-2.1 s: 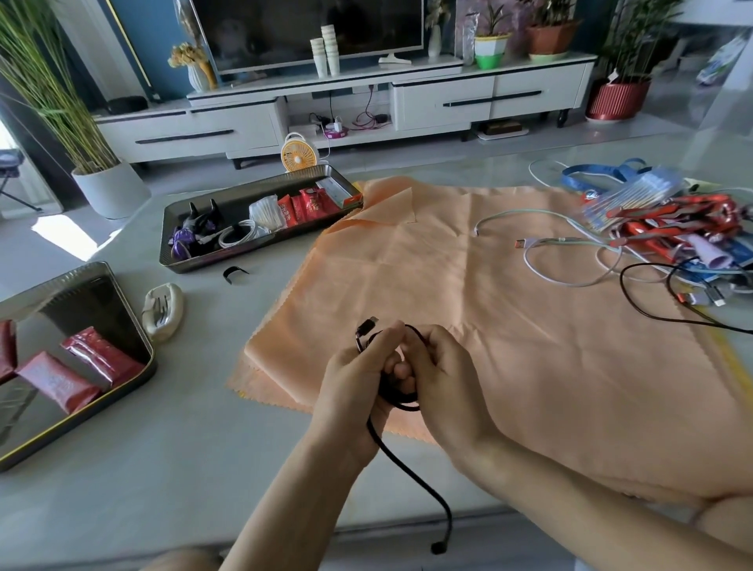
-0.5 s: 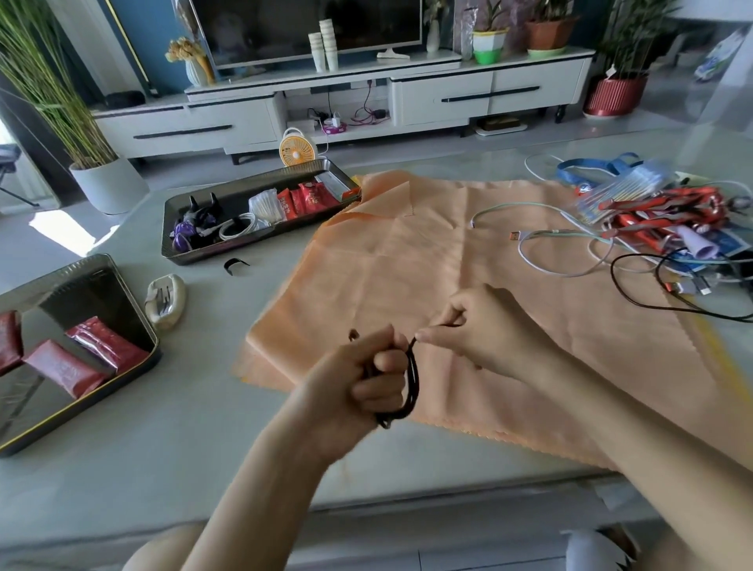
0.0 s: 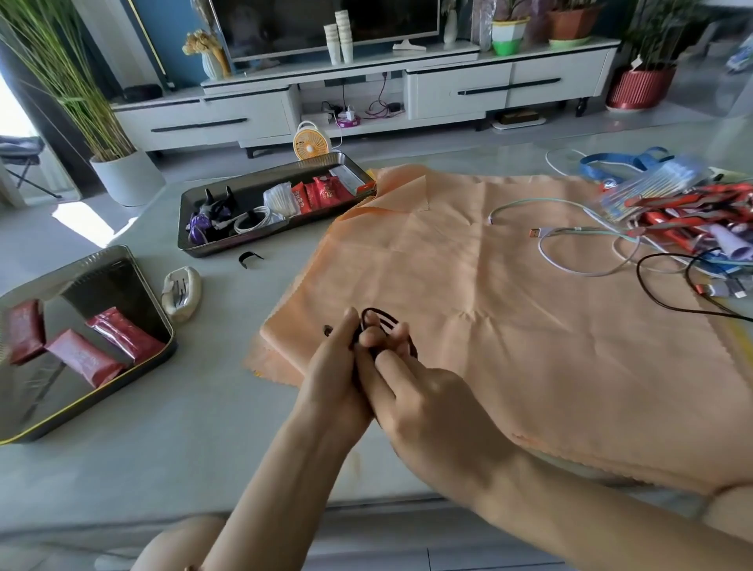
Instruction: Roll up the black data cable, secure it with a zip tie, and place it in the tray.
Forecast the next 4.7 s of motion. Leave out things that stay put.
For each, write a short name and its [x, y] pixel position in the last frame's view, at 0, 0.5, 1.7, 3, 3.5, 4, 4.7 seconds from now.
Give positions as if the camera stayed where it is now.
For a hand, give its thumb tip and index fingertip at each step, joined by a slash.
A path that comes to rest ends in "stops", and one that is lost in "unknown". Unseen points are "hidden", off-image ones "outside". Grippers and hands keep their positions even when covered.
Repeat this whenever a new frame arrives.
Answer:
black data cable: [379, 330] [416, 394] [471, 374] [129, 303] [195, 317] [298, 338] [366, 330]
black cable tie: [249, 257] [249, 257] [249, 257] [236, 266] [253, 290] [332, 323] [381, 338]
left hand: [355, 303]/[380, 322] [410, 311]/[413, 346] [440, 314]/[464, 371] [194, 295]/[198, 309] [249, 286]/[253, 306] [326, 308]/[317, 346] [368, 320]/[357, 376]
right hand: [398, 382]/[369, 351] [408, 320]/[392, 343] [466, 294]/[463, 326] [245, 250]/[247, 253] [250, 296]/[258, 299] [333, 337]/[325, 310] [361, 372]/[377, 349]

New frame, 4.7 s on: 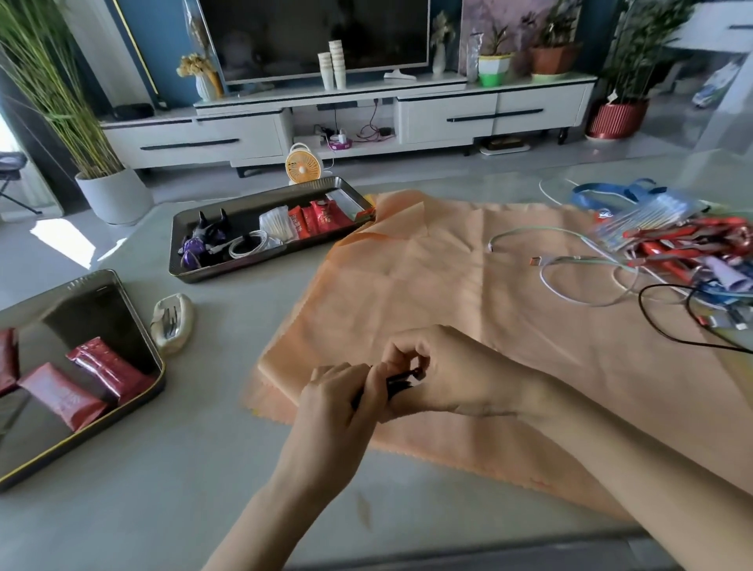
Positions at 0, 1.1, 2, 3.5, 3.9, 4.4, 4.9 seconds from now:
black data cable: [394, 384] [443, 441] [376, 433] [237, 251] [246, 245] stops
cream hair clip: [172, 323] [172, 323] [172, 323] [172, 323] [172, 323] [189, 248] [196, 249]
left hand: [381, 360]/[371, 422] [430, 408]/[393, 442] [352, 365]/[354, 421] [222, 308]/[222, 316] [182, 324]/[174, 302] [172, 316]/[173, 304] [193, 311]/[199, 303]
right hand: [373, 415]/[390, 390] [437, 420]/[432, 449] [371, 381]/[377, 389] [247, 233]/[257, 231] [164, 316]/[165, 281] [188, 229]/[200, 217] [191, 260]/[196, 242]

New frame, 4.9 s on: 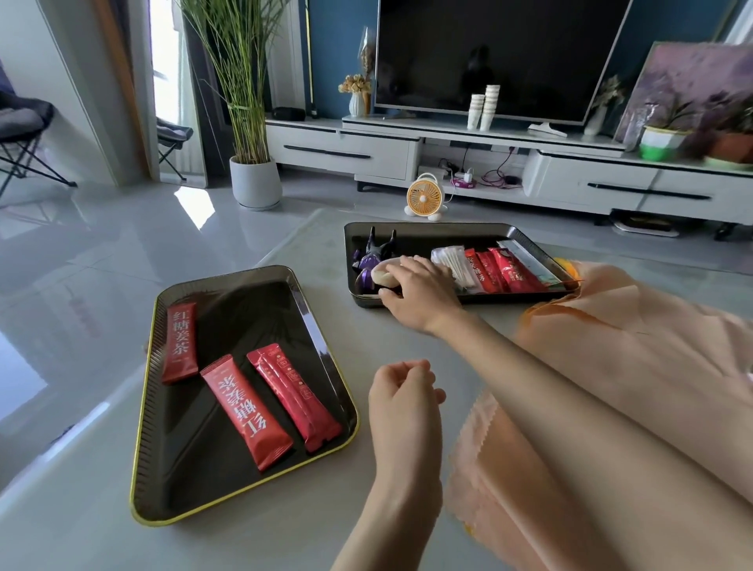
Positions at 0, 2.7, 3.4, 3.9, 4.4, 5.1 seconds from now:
cream hair clip: [386, 273] [440, 286] stops
left hand: [418, 365]/[431, 358] outside [737, 520]/outside [629, 425]/[663, 422] outside [697, 505]/outside
right hand: [382, 284]/[385, 264] outside outside outside outside outside

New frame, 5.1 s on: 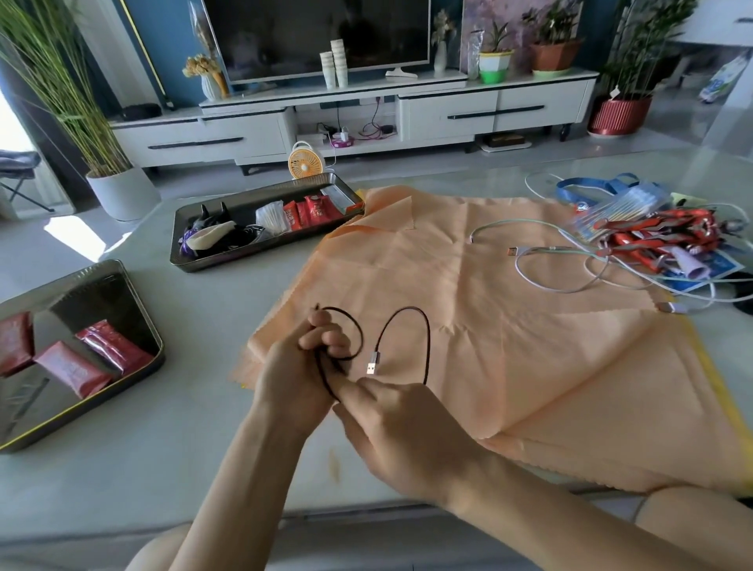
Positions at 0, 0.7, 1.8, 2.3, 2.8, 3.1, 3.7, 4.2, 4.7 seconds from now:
thin black USB cable: [359, 341] [376, 388] [311, 358] [382, 407] [345, 357] [330, 356] [404, 397] [384, 392] [388, 387]
left hand: [322, 312]/[318, 323] [368, 318]/[371, 349] [287, 298]/[285, 299] [373, 363]/[386, 379] [320, 332]/[307, 338] [312, 318]/[295, 326] [387, 355]/[348, 387] [366, 346]/[407, 389] [370, 365]/[377, 393]
right hand: [339, 411]/[321, 371] [386, 333]/[374, 326] [422, 377]/[436, 402] [375, 363]/[384, 383] [373, 420]/[341, 380] [379, 384]/[384, 401] [386, 344]/[381, 366] [375, 366]/[368, 380] [376, 353]/[372, 353]

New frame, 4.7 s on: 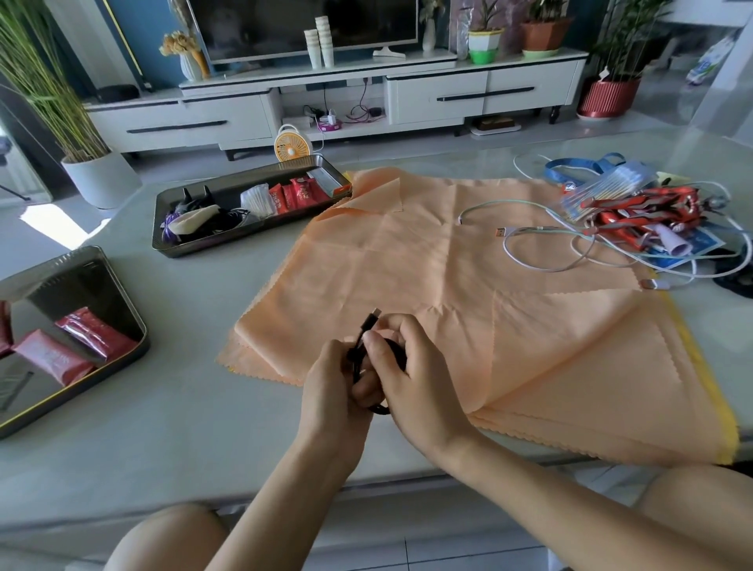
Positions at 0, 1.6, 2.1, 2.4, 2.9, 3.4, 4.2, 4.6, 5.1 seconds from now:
thin black USB cable: [376, 365] [659, 323] [674, 343] [653, 330] [621, 299] [580, 280] [476, 277] [474, 273] [537, 264]
bunch of black cable ties: [735, 276] [735, 276] [712, 285] [729, 314] [670, 328] [599, 340] [502, 308] [547, 297] [560, 330]
left hand: [358, 344]/[365, 370] [624, 294]/[646, 311] [646, 313]/[668, 336] [628, 300]/[645, 321] [589, 270]/[635, 304] [557, 257]/[570, 298] [454, 255]/[476, 284] [450, 251]/[476, 275] [507, 231]/[520, 268]
right hand: [364, 331]/[359, 332] [732, 262]/[700, 290] [745, 295]/[731, 289] outside [714, 305]/[733, 322] [605, 317]/[622, 331] [495, 314]/[511, 326] [546, 296]/[568, 310] [547, 314]/[578, 330]

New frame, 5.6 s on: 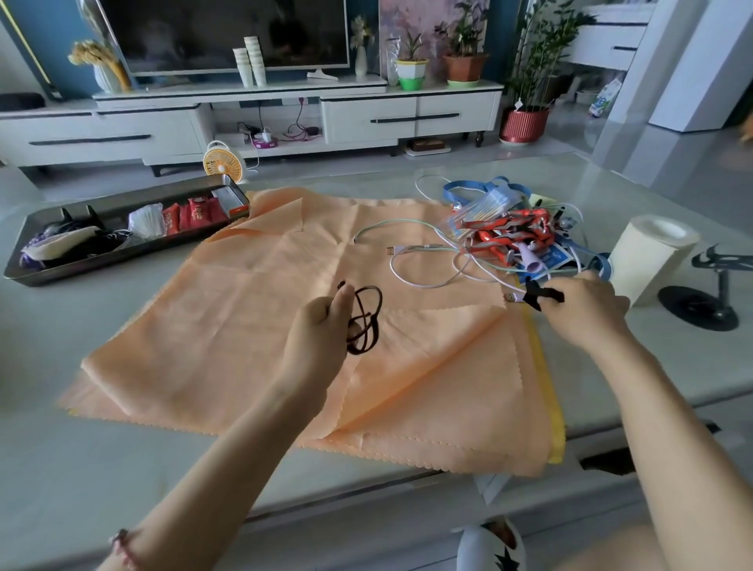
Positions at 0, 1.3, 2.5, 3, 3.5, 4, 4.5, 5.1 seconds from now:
thin black USB cable: [364, 319] [226, 333] [255, 359] [254, 410] [246, 371] [254, 378] [248, 376] [233, 364]
bunch of black cable ties: [541, 294] [487, 315] stops
black cable tie: hidden [273, 309] [302, 369] [296, 356] [290, 343] [233, 330] [243, 347] [240, 386]
left hand: [344, 283]/[344, 322] [191, 302]/[220, 327] [152, 295]/[182, 293] [246, 330]/[271, 391] [223, 330]/[240, 338] [214, 327]/[247, 330] [214, 321]/[235, 327] [211, 319]/[226, 311]
right hand: [545, 296]/[543, 293] [273, 288]/[269, 298] [252, 322]/[281, 360] [229, 369]/[266, 393] [278, 318]/[235, 318] [234, 339]/[213, 329] [249, 336]/[239, 346] [227, 383]/[218, 382]

